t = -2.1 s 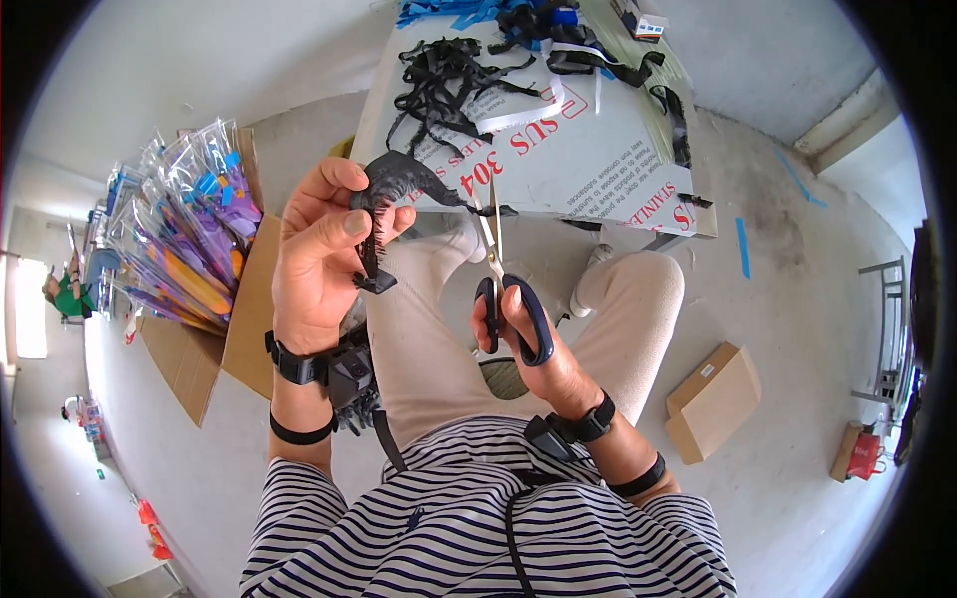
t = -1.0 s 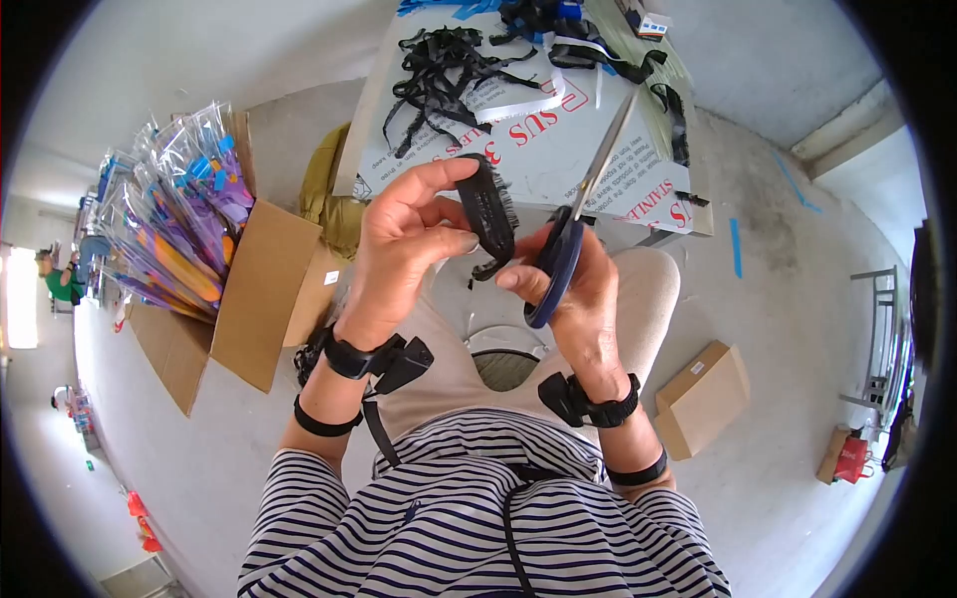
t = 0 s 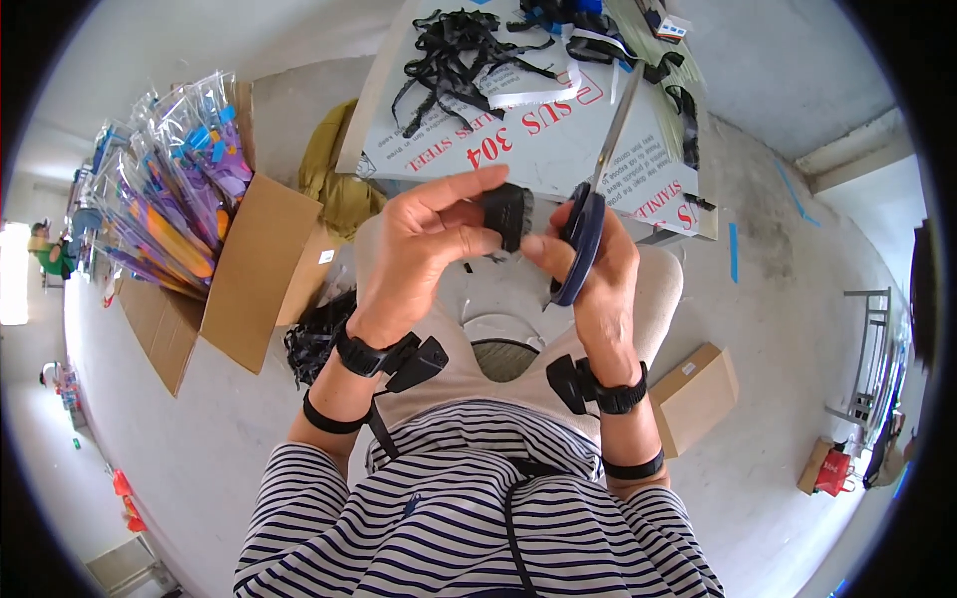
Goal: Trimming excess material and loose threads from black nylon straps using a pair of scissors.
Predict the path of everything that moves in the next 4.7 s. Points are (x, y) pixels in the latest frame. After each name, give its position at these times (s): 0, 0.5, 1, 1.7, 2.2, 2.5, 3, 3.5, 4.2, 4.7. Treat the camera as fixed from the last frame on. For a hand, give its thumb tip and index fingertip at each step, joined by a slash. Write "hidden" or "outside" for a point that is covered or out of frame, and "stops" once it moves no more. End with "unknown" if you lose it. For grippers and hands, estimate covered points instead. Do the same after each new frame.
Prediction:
scissors with navy handles: (594, 188) (516, 295) (522, 282) (517, 298) (521, 284) (521, 285) (521, 285) (524, 272) (523, 276) (520, 269)
frayed black nylon strap: (507, 214) (484, 148) (498, 167) (493, 172) (496, 173) (496, 169) (499, 172) (509, 182) (504, 178) (508, 184)
left hand: (489, 237)/(500, 177) (477, 179)/(469, 106) (483, 207)/(485, 127) (476, 192)/(476, 129) (482, 208)/(478, 131) (482, 216)/(474, 122) (485, 230)/(479, 121) (491, 251)/(489, 130) (482, 184)/(482, 128) (497, 217)/(481, 118)
right hand: (528, 245)/(555, 227) (489, 366)/(518, 342) (495, 329)/(517, 336) (491, 342)/(520, 347) (496, 326)/(516, 339) (495, 336)/(517, 338) (496, 328)/(521, 345) (498, 318)/(520, 332) stops

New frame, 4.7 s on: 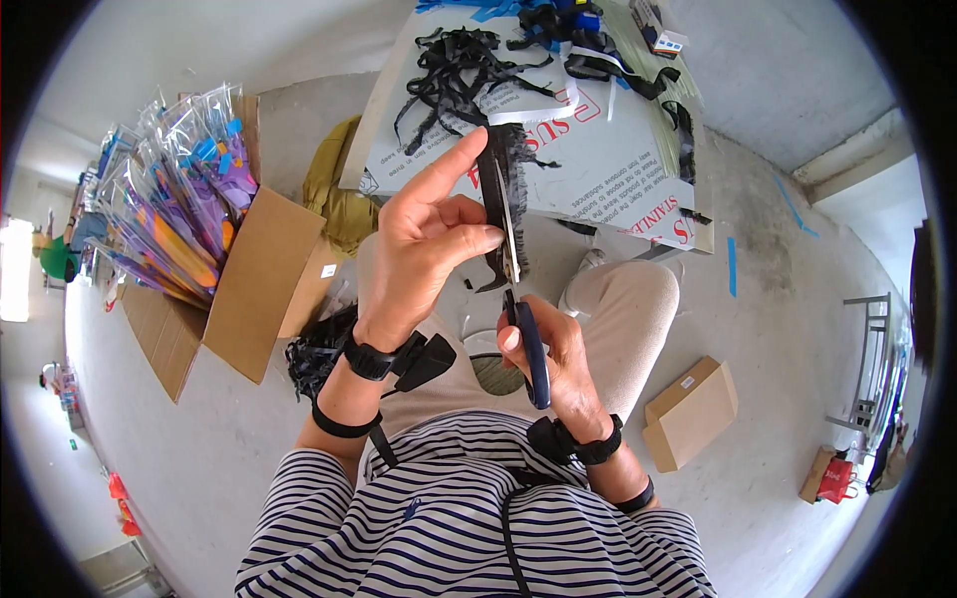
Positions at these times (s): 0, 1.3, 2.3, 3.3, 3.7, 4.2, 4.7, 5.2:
scissors with navy handles: (514, 284) (522, 287) (516, 284) (517, 303) (517, 307) (510, 307) (510, 310) (504, 298)
frayed black nylon strap: (502, 202) (502, 189) (505, 203) (493, 210) (480, 202) (466, 189) (470, 201) (474, 212)
left hand: (492, 234)/(476, 138) (490, 228)/(472, 138) (499, 243)/(477, 150) (473, 181)/(491, 170) (465, 194)/(478, 148) (467, 211)/(465, 133) (471, 223)/(463, 130) (484, 234)/(466, 133)
right hand: (489, 333)/(509, 343) (492, 334)/(515, 340) (489, 326)/(505, 346) (491, 351)/(538, 356) (493, 356)/(538, 362) (491, 359)/(515, 358) (497, 357)/(511, 364) (487, 345)/(504, 356)

